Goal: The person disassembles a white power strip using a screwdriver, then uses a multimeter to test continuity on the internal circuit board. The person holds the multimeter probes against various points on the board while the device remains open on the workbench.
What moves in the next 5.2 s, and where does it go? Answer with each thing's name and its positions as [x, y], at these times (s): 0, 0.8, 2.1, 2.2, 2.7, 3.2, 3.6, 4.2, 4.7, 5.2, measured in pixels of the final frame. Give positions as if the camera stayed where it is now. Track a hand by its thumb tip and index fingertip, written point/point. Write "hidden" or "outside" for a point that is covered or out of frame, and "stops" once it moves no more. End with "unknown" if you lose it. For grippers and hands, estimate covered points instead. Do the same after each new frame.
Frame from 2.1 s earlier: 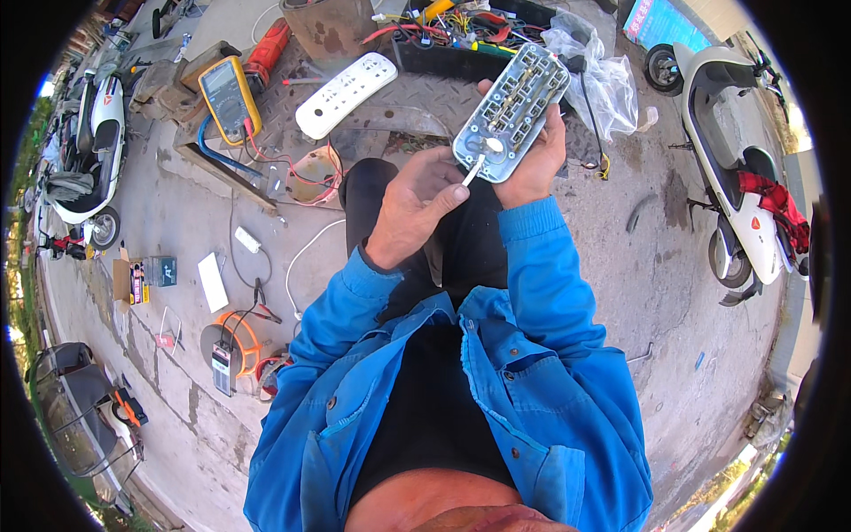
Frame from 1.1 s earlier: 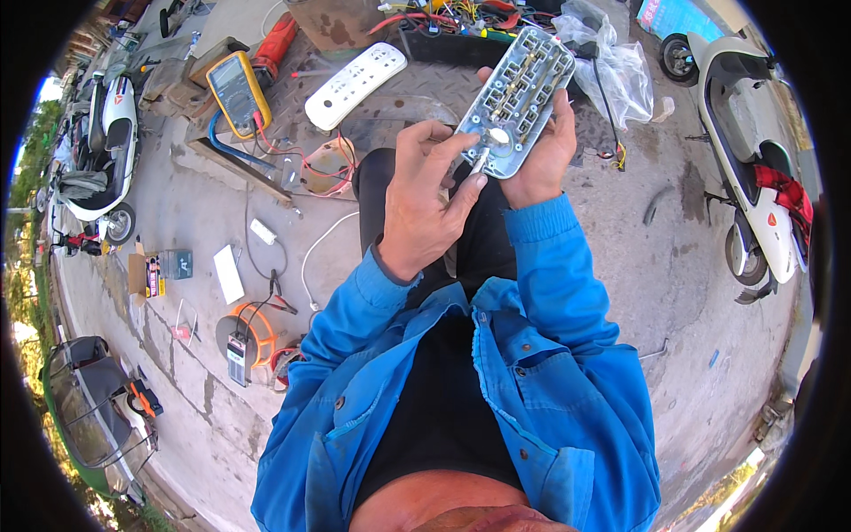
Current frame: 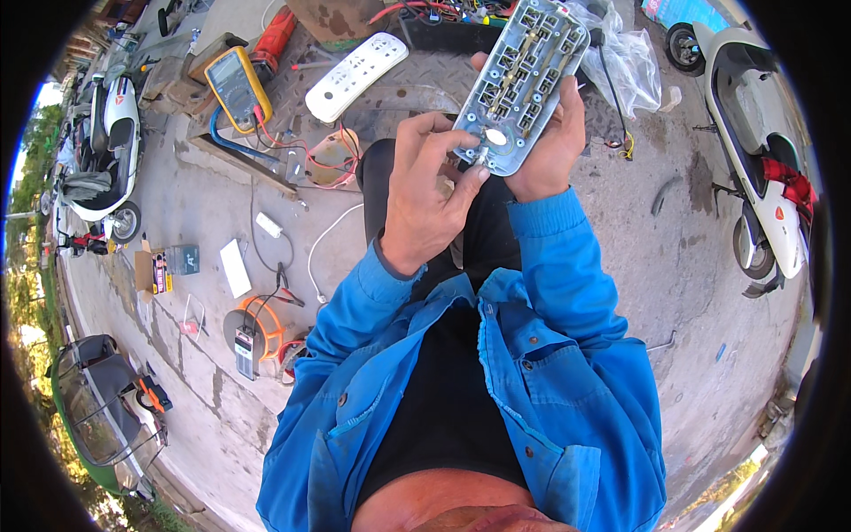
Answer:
opened power strip base with metal contacts and white cord: [520, 85] [513, 82] [520, 88] [521, 88] [515, 94] [508, 102] stops
left hand: [479, 174]/[471, 140] [482, 160]/[455, 139] [469, 177]/[454, 164] [471, 176]/[456, 165] [480, 177]/[475, 143] [476, 171]/[476, 145] [480, 172]/[475, 142] [482, 174]/[471, 133] [487, 182]/[469, 132] [479, 176]/[458, 126]
right hand: [581, 84]/[516, 41] [554, 83]/[499, 53] [574, 83]/[524, 41] [576, 80]/[523, 36] [571, 83]/[517, 45] [551, 83]/[504, 58] [546, 85]/[498, 59] [555, 85]/[505, 52] [551, 84]/[500, 50] [551, 83]/[495, 52]

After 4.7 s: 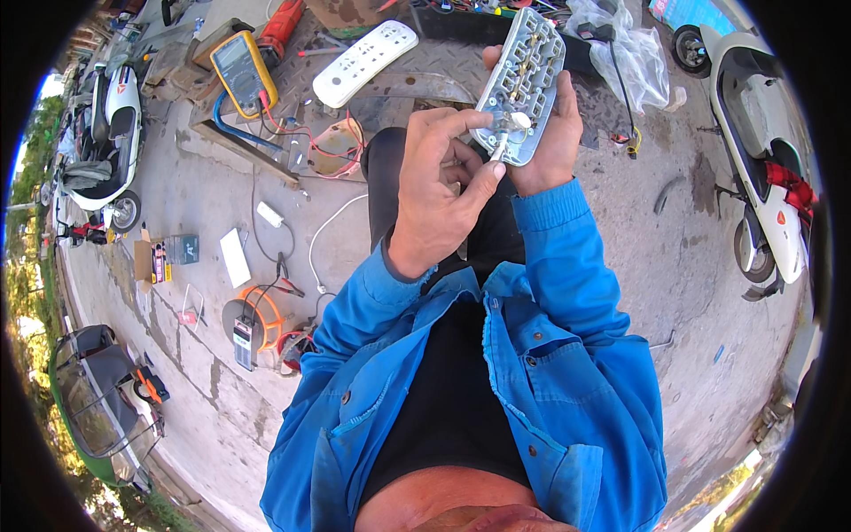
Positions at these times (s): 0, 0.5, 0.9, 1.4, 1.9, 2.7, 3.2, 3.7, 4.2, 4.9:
left hand: [498, 170]/[482, 118] [490, 163]/[471, 111] [493, 146]/[461, 101] [478, 160]/[458, 109] [476, 168]/[451, 109] [473, 167]/[444, 107] [473, 160]/[447, 132] [472, 161]/[451, 136] [477, 160]/[449, 112] [489, 171]/[440, 113]
right hand: [563, 75]/[513, 40] [562, 74]/[508, 41] [573, 78]/[500, 39] [563, 118]/[483, 58] [560, 106]/[493, 53] [549, 113]/[471, 73] unknown

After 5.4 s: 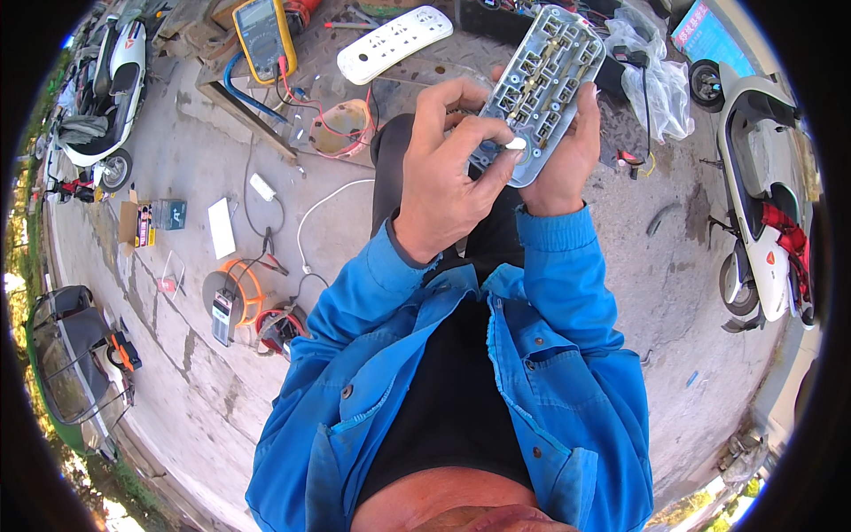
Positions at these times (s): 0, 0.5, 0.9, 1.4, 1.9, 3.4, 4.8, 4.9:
opened power strip base with metal contacts and white cord: [539, 93] [530, 97] [534, 101] [531, 104] [532, 107] [529, 110] [528, 103] [526, 102]
left hand: [512, 157]/[506, 137] [503, 151]/[504, 125] [496, 141]/[494, 120] [491, 140]/[501, 119] [499, 149]/[509, 130] [505, 149]/[518, 133] [494, 142]/[503, 119] [495, 146]/[503, 121]
right hand: [591, 92]/[532, 52] [578, 82]/[525, 57] [571, 78]/[524, 64] [573, 71]/[515, 71] [570, 75]/[519, 68] [570, 80]/[520, 68] stops

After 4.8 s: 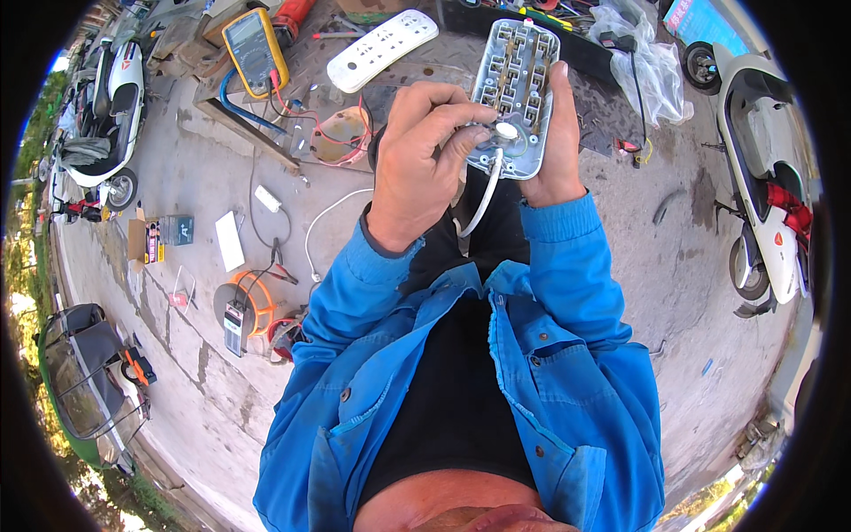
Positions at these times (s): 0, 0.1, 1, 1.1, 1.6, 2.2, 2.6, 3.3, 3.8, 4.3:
opened power strip base with metal contacts and white cord: [513, 97] [511, 96] [534, 88] [537, 89] [543, 91] [545, 92] [538, 92] [532, 92] [521, 88] [517, 88]
left hand: [482, 139]/[487, 115] [483, 143]/[488, 117] [487, 165]/[487, 149] [486, 167]/[486, 151] [488, 172]/[487, 158] [489, 178]/[490, 159] [484, 173]/[482, 161] [487, 169]/[482, 156] [481, 165]/[471, 148] [483, 158]/[477, 143]
right hand: [564, 69]/[504, 58] [561, 68]/[501, 57] [602, 85]/[522, 43] [614, 92]/[532, 40] [614, 95]/[544, 37] [619, 100]/[545, 37] [608, 93]/[529, 41] [598, 86]/[524, 42] [584, 75]/[512, 38] [575, 75]/[510, 45]

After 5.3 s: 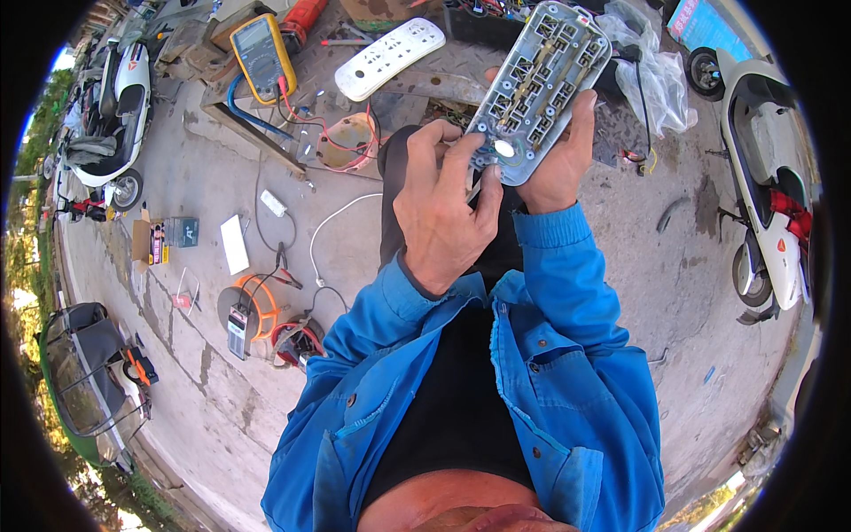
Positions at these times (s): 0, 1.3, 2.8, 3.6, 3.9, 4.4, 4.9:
opened power strip base with metal contacts and white cord: [537, 93] [523, 99] [483, 108] [413, 46] [415, 43] [419, 30] [420, 33]
left hand: [489, 172]/[477, 140] [493, 171]/[483, 138] [456, 163]/[457, 140] [423, 95]/[413, 79] [421, 93]/[412, 75] [425, 80]/[411, 62] [425, 92]/[401, 64]
right hand: [596, 97]/[523, 55] [584, 88]/[518, 54] [533, 88]/[486, 85] [514, 86]/[508, 69] [495, 75]/[496, 56] [497, 96]/[501, 65] [498, 109]/[498, 77]

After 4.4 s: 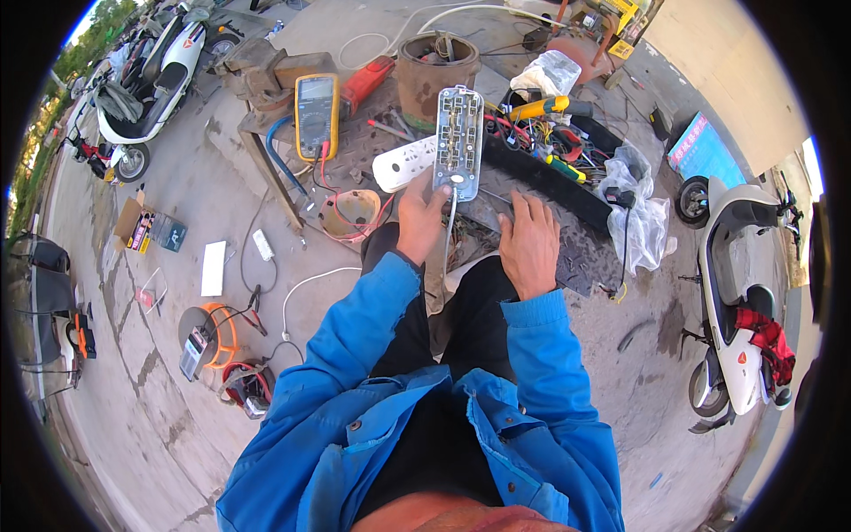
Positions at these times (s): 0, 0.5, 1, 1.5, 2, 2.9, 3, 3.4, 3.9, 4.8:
left hand: [447, 189]/[439, 168] [443, 199]/[431, 167] [433, 221]/[425, 193] [341, 209]/[315, 190] [324, 173]/[301, 169] [326, 124]/[312, 125] [326, 123]/[312, 125] [315, 136]/[325, 117] [365, 175]/[354, 143] [405, 186]/[388, 147]
right hand: [504, 220]/[515, 193] [502, 232]/[510, 205] [465, 256]/[487, 213] [380, 286]/[385, 246] [389, 269]/[398, 243] [395, 218]/[408, 205] [388, 208]/[398, 199] [387, 202]/[388, 199] [393, 200]/[398, 197] [393, 206]/[385, 216]

